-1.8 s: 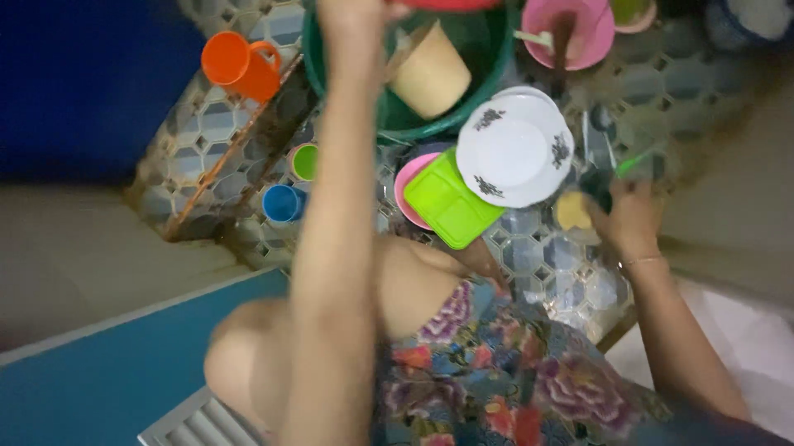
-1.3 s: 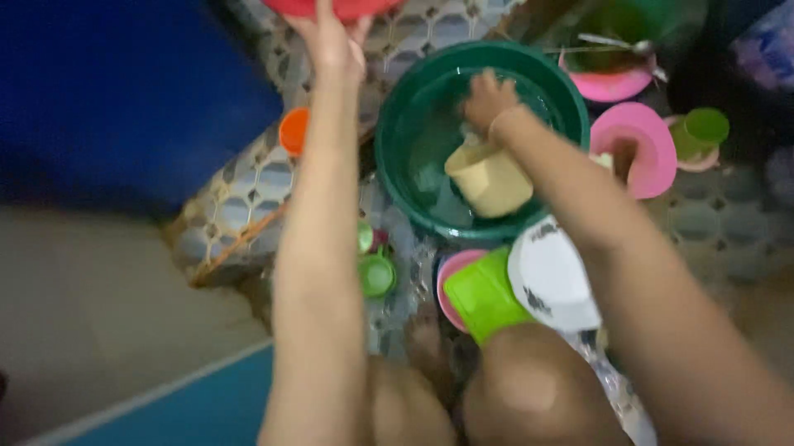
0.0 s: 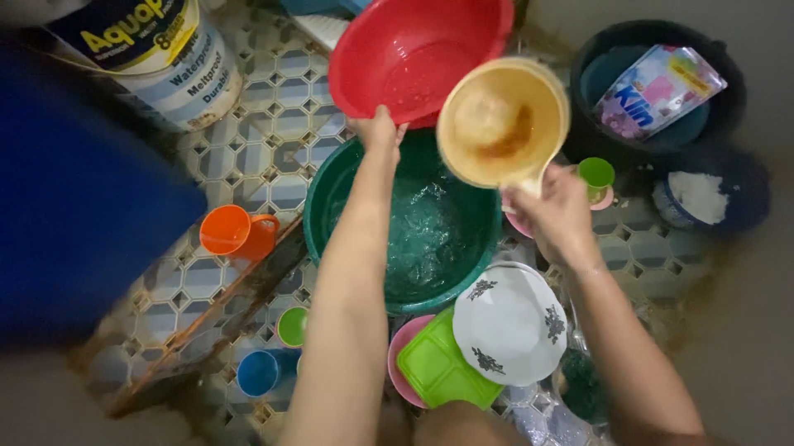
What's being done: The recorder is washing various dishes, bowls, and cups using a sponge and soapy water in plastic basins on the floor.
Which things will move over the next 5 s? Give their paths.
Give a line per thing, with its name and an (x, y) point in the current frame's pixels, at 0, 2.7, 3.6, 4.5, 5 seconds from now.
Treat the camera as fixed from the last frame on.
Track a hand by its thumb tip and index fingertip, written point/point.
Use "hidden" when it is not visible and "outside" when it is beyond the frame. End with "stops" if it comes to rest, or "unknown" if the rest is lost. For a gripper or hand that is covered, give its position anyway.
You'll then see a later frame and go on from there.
red plastic basin: (419, 56) (454, 63) (504, 91) (529, 147) (648, 230)
beige water dipper: (502, 124) (444, 207) hidden (378, 200) (378, 200)
left hand: (387, 106)/(355, 99) (385, 23)/(371, 15) (429, 67)/(423, 59) (432, 140)/(406, 89) (542, 250)/(506, 229)
right hand: (508, 193)/(509, 183) (470, 236)/(470, 231) unknown

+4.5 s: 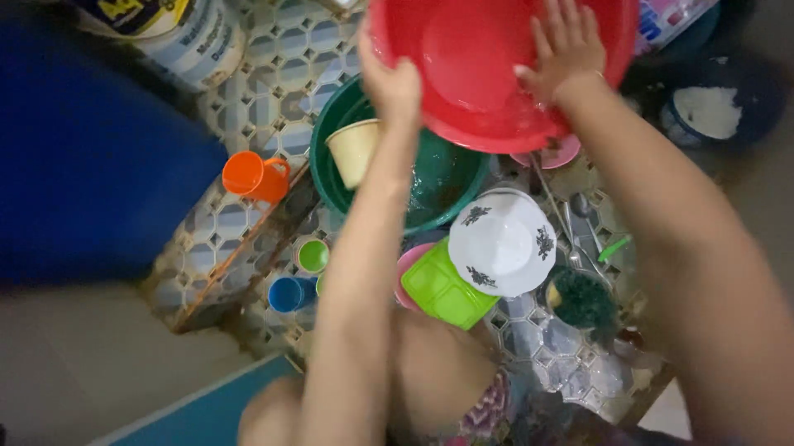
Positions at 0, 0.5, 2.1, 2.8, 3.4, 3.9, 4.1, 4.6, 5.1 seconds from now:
red plastic basin: (496, 62) (598, 119) (642, 133) (581, 115) (599, 242) (675, 439) outside outside outside
left hand: (401, 60)/(369, 8) (514, 165)/(484, 151) (593, 145)/(585, 134) (555, 157)/(556, 115) (567, 238)/(557, 225) (707, 391)/(679, 375) outside outside outside
right hand: (510, 69)/(526, 18) (673, 140)/(731, 112) unknown

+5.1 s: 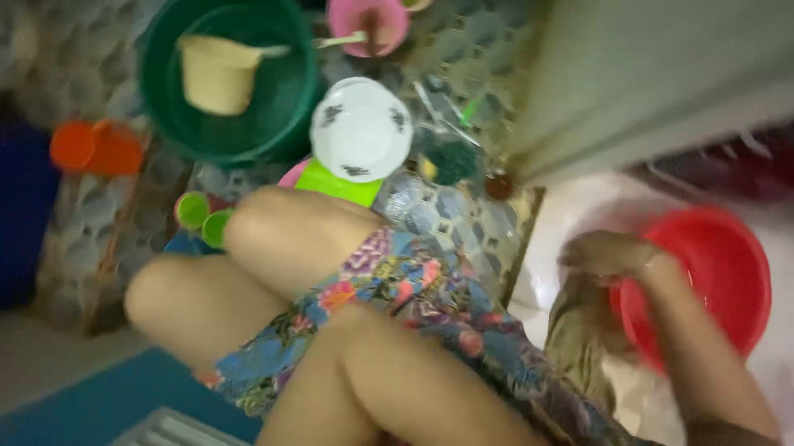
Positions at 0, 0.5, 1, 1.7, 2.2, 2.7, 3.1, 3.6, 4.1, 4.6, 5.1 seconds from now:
beige water dipper: (218, 74) (218, 74) (218, 74) (218, 74) (218, 74) (218, 74) (196, 81) (155, 31) (112, 45) (138, 80) (49, 89)
white floral plate: (361, 131) (356, 143) (372, 130) (345, 61) (366, 22) (305, 28) (201, 56) (247, 124) (255, 126) stops
left hand: (495, 227)/(498, 203) (263, 207)/(287, 193) (187, 83)/(209, 87) (316, 34)/(346, 44) (251, 109)/(267, 116) (286, 14)/(305, 16) (193, 81)/(190, 125) (168, 38)/(89, 6) (106, 42)/(39, 47) (122, 86)/(154, 88) (51, 82)/(65, 78)
right hand: (579, 275)/(567, 271) (394, 139)/(409, 122) (401, 117)/(401, 116) (373, 72)/(376, 50) (389, 48)/(395, 20) (314, 31)/(296, 18) (219, 36)/(180, 25) (231, 96)/(220, 92) (183, 55)/(175, 3) (334, 109)/(344, 83) (341, 99)/(341, 86)

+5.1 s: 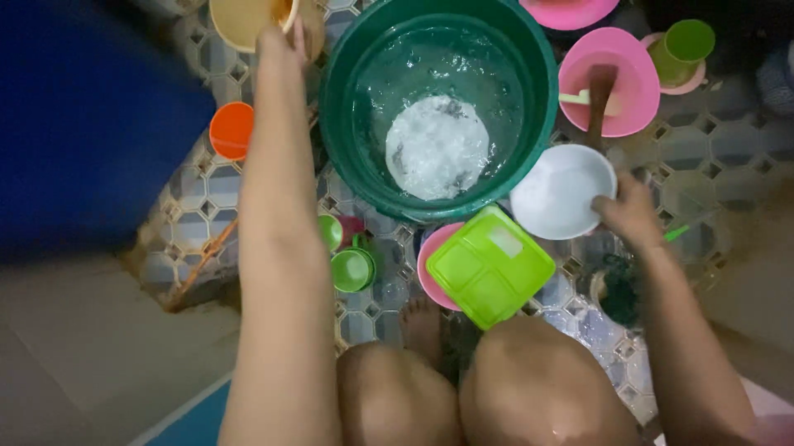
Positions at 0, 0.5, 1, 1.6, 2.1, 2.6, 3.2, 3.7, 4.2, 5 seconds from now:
beige water dipper: (263, 21) (292, 9) outside stops
small white bowl: (563, 191) (679, 165) (673, 99) (677, 110) (648, 104) (469, 75) (442, 120) (455, 114) stops
lime green plastic cup: (316, 228) (316, 228) (316, 228) (316, 228) (316, 228) (316, 228) (316, 228) (321, 197) (337, 173) (332, 204)
green divided lunch tray: (490, 266) (490, 266) (490, 266) (490, 266) (490, 266) (490, 266) (490, 250) (499, 275) stops
shallow pink bowl: (434, 264) (434, 264) (434, 264) (434, 264) (434, 264) (434, 264) (450, 221) (461, 258) stops
left hand: (271, 16)/(282, 12) (319, 16)/(313, 22) (489, 74)/(515, 77) (478, 106)/(486, 111) (620, 65)/(642, 75) (432, 151)/(423, 155) (454, 249)/(437, 219) (348, 209)/(333, 199) (329, 207)/(328, 199) (283, 204)/(290, 200)
right hand: (596, 200)/(598, 179) (698, 189)/(739, 135) (676, 138)/(740, 114) (707, 150)/(770, 96) (682, 124)/(681, 92) (522, 81)/(509, 45) (410, 127)/(408, 129) (371, 123)/(359, 149) (441, 102)/(425, 110) (305, 243)/(277, 189)

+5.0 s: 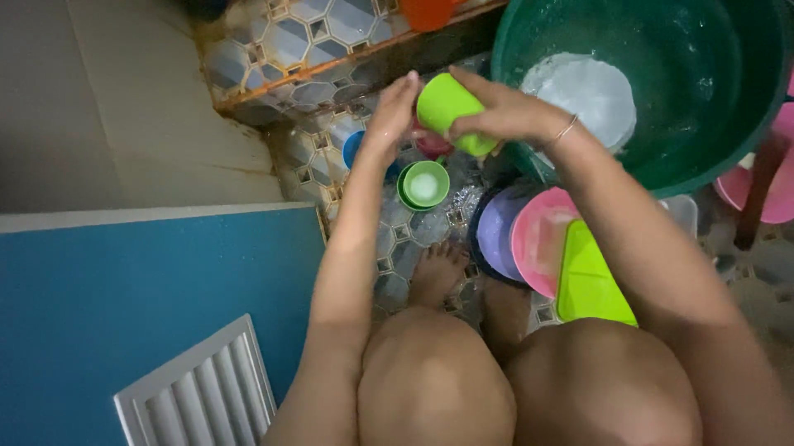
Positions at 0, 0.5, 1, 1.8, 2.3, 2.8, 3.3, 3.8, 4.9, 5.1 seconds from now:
lime green plastic cup: (455, 114) (566, 118) (500, 87) (596, 60) stops
tall pink patterned cup: (429, 140) (447, 109) (443, 121) (457, 84) (466, 184) (548, 99) (580, 118) (533, 138) (544, 42) (544, 42)
lime green plastic cup: (424, 185) (424, 185) (424, 185) (424, 185) (432, 172) (451, 124) (449, 108) (458, 131) (515, 160) (510, 164)
left hand: (420, 82)/(427, 83) (452, 110)/(420, 70) (439, 91)/(436, 82) (481, 103)/(414, 52) (436, 190)/(422, 147) (467, 147)/(441, 96) (452, 106)/(410, 52) (421, 105)/(447, 104) (473, 127)/(475, 113) (473, 162)/(462, 107)
right hand: (449, 131)/(451, 57) (578, 124)/(588, 93) (521, 122)/(504, 56) (474, 148)/(487, 35) (471, 211)/(435, 143) (526, 127)/(553, 54) (565, 131)/(573, 81) (552, 170)/(535, 102) (499, 165)/(502, 116) (491, 162)/(497, 125)

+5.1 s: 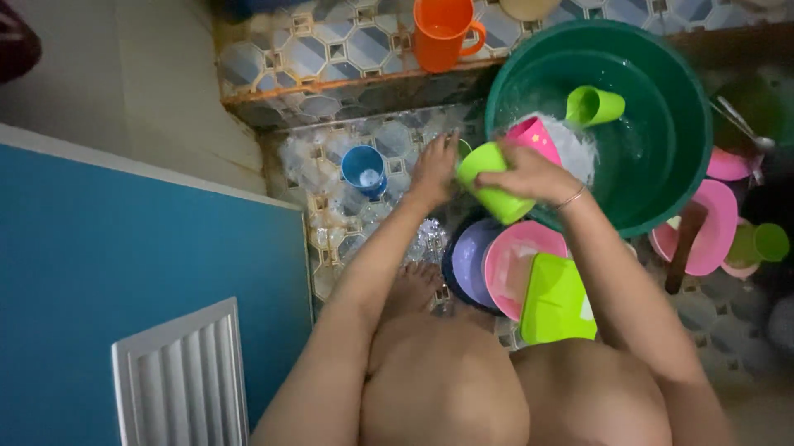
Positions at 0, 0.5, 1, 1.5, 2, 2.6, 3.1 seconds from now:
lime green plastic cup: (495, 183) (525, 175) (520, 115) (504, 141) (525, 153) stops
lime green plastic cup: (460, 151) (456, 158) (463, 133) (460, 146) (471, 155) (520, 151) (536, 164)
left hand: (453, 183)/(452, 131) (463, 183)/(450, 135) (457, 106)/(455, 103) (476, 163)/(456, 122) (487, 154)/(455, 120) (459, 172)/(452, 129) (462, 165)/(455, 127)
right hand: (481, 178)/(486, 149) (525, 180)/(532, 154) (522, 147)/(520, 89) (511, 172)/(501, 114) (510, 180)/(522, 104) (501, 145)/(525, 112) (534, 177)/(546, 140)

